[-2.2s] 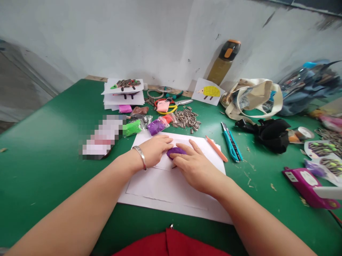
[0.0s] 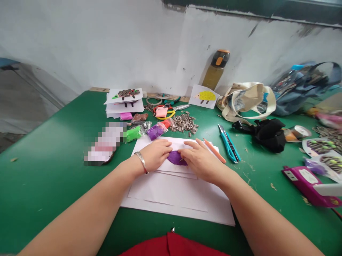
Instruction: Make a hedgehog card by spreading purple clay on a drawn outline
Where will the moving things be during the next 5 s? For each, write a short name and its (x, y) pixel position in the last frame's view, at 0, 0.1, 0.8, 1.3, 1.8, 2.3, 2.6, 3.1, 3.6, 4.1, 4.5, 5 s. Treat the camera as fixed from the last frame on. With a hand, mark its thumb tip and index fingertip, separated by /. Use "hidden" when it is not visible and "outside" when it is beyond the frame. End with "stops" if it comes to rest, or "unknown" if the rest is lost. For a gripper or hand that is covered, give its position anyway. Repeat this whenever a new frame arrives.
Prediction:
right hand: (189, 157)/(184, 163) (189, 156)/(185, 162) (191, 155)/(187, 161) (198, 156)/(194, 162) (200, 158)/(195, 163) (202, 159)/(198, 165) (204, 160)/(199, 167) (206, 157)/(200, 162) (205, 158)/(198, 162) (201, 159)/(194, 162) (199, 161)/(191, 164) (192, 158)/(187, 162)

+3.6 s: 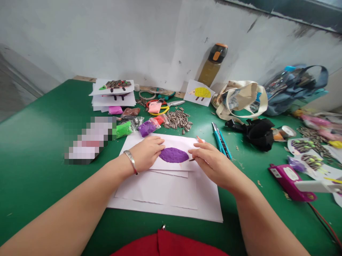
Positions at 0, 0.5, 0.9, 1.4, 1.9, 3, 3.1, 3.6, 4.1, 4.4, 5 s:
white card with purple clay oval: (174, 155) (173, 155) (172, 155) (171, 156) (171, 156) (167, 156) (165, 155) (165, 154) (165, 154) (168, 153) (171, 155)
left hand: (162, 150)/(165, 151) (162, 150)/(166, 152) (162, 150)/(165, 152) (162, 150)/(165, 153) (160, 151)/(164, 153) (154, 153)/(165, 152) (154, 153)/(165, 152) (155, 154)/(164, 153) (156, 154)/(165, 153) (154, 154)/(165, 152) (162, 151)/(164, 153)
right hand: (197, 157)/(190, 161) (193, 158)/(186, 161) (191, 159)/(184, 163) (185, 157)/(180, 161) (179, 154)/(178, 161) (175, 158)/(170, 163) (174, 158)/(168, 162) (172, 159)/(163, 163) (171, 160)/(164, 164) (174, 164)/(165, 168) (185, 159)/(179, 167)

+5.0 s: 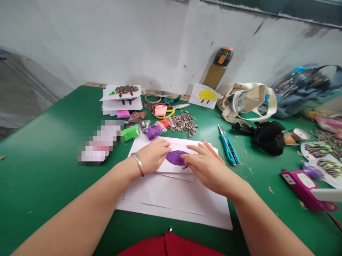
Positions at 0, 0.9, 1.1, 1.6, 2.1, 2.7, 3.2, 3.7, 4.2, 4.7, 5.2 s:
left hand: (168, 154)/(171, 156) (172, 166)/(170, 159) stops
right hand: (192, 163)/(185, 170) (190, 161)/(183, 167) (187, 159)/(182, 164) (194, 157)/(190, 162) (195, 158)/(191, 164) (193, 169)/(188, 176) (189, 174)/(180, 178) (185, 170)/(177, 174) (183, 171)/(175, 176) (180, 171)/(172, 173) (194, 159)/(189, 164)

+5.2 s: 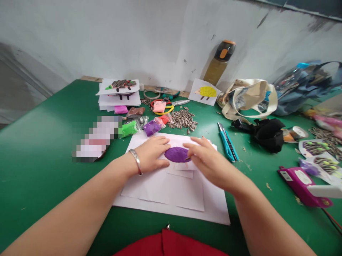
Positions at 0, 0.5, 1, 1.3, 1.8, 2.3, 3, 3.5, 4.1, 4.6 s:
right hand: (193, 156)/(188, 160) (188, 162)/(183, 168) (185, 156)/(180, 161) (193, 149)/(188, 153) (197, 155)/(192, 161) (195, 160)/(190, 167) (198, 157)/(193, 164) (193, 163)/(187, 169) (188, 171)/(180, 176) (187, 165)/(180, 169)

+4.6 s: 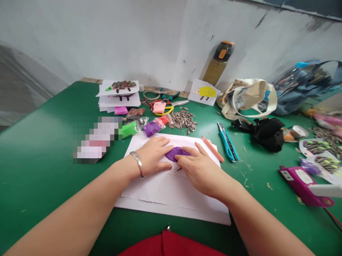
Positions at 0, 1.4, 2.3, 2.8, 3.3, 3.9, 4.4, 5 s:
left hand: (172, 167)/(174, 151) (181, 176)/(184, 154) stops
right hand: (187, 165)/(180, 170) (198, 148)/(197, 156) (196, 148)/(195, 156) (192, 146)/(191, 152) (189, 147)/(188, 153) (190, 143)/(185, 144) (185, 146)/(181, 150) (189, 146)/(184, 151)

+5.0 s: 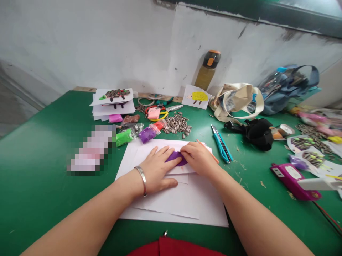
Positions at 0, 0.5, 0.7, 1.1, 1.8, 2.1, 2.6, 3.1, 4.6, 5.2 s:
white card with purple clay oval: (176, 159) (174, 159) (173, 159) (173, 159) (174, 159) (174, 159) (172, 160) (170, 160) (169, 160) (173, 159)
left hand: (176, 183)/(182, 158) (174, 178)/(178, 153) (169, 173)/(170, 152) (168, 173)/(169, 152) (167, 173)/(168, 151) (167, 172)/(169, 151) (167, 172)/(171, 147) (168, 172)/(169, 140) (168, 171)/(173, 143) (169, 174)/(170, 151)
right hand: (184, 151)/(180, 155) (184, 151)/(180, 156) (183, 151)/(180, 155) (175, 149)/(172, 154) (179, 149)/(176, 153) (178, 148)/(175, 152) (171, 150)/(165, 155) (167, 151)/(163, 157) (169, 151)/(163, 154) (181, 163)/(175, 166)

